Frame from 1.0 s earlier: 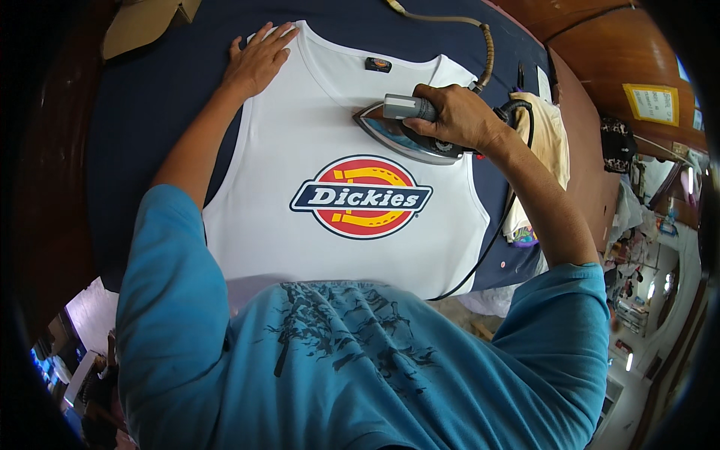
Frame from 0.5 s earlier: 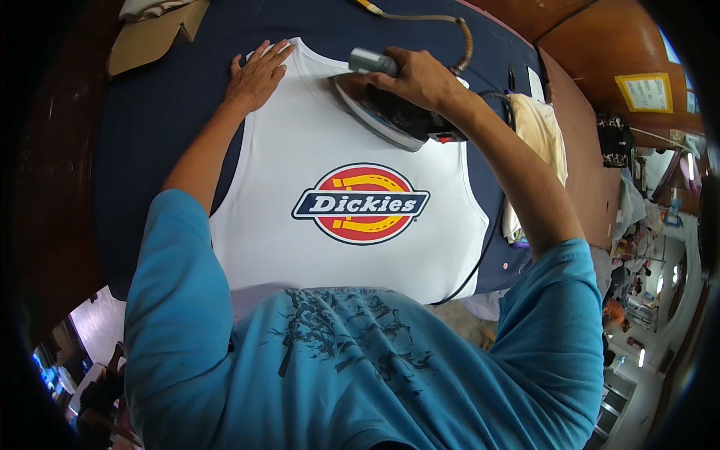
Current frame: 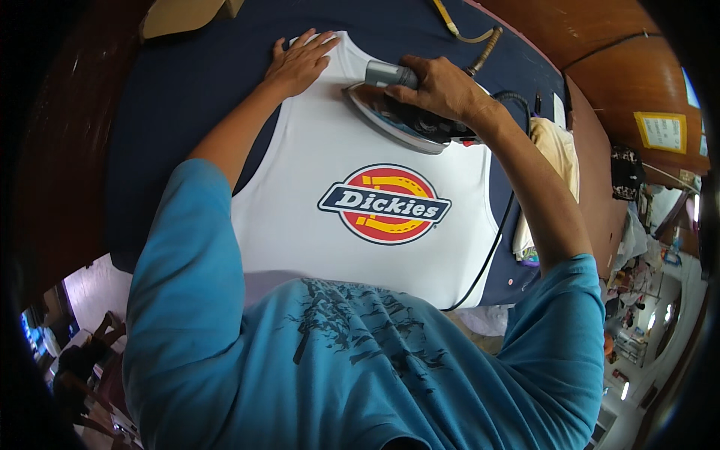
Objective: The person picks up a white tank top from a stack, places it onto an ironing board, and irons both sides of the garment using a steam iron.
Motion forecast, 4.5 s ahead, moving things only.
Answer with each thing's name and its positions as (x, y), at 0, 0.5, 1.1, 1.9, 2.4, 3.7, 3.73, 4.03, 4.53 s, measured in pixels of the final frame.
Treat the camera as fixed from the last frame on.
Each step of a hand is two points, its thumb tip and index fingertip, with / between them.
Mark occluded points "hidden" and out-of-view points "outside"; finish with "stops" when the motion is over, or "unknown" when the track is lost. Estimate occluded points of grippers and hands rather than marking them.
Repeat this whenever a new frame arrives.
white Dickies tank top: (380, 200) (380, 200) (380, 200) (380, 200) (380, 200) (180, 428) (169, 435) (119, 442) (85, 405)
steam iron with grey handle: (407, 112) (347, 128) (539, 193) (563, 184) (563, 184) hidden hidden hidden hidden
left hand: (323, 58)/(336, 38) (323, 57)/(337, 40) (331, 66)/(344, 40) (334, 72)/(327, 45) (326, 145)/(322, 113) (98, 429)/(91, 419) (100, 439)/(93, 430) unknown
right hand: (388, 89)/(399, 71) (324, 131)/(331, 107) (548, 164)/(562, 150) (453, 102)/(471, 85) (393, 152)/(400, 117) unknown

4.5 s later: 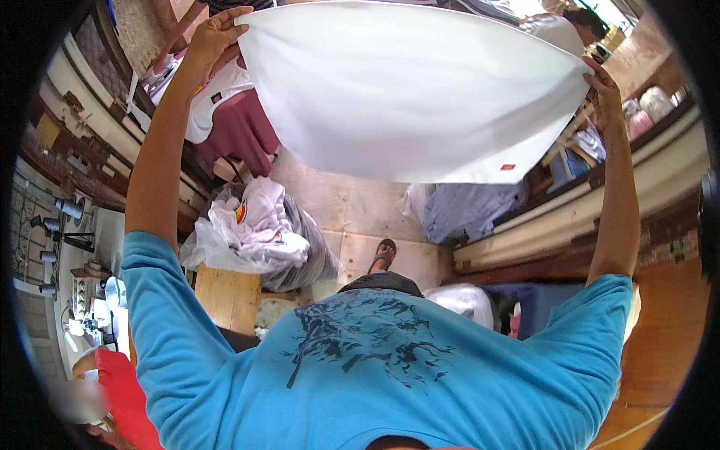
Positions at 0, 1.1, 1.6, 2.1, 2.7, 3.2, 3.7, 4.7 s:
white Dickies tank top: (411, 90) (399, 26) outside outside outside outside outside hidden
left hand: (243, 28)/(247, 11) (326, 8)/(327, 8) outside outside outside outside (382, 137)/(381, 147) (406, 180)/(404, 190)
right hand: (584, 75)/(580, 60) (507, 36)/(506, 35) outside outside outside outside outside (317, 115)/(313, 119)

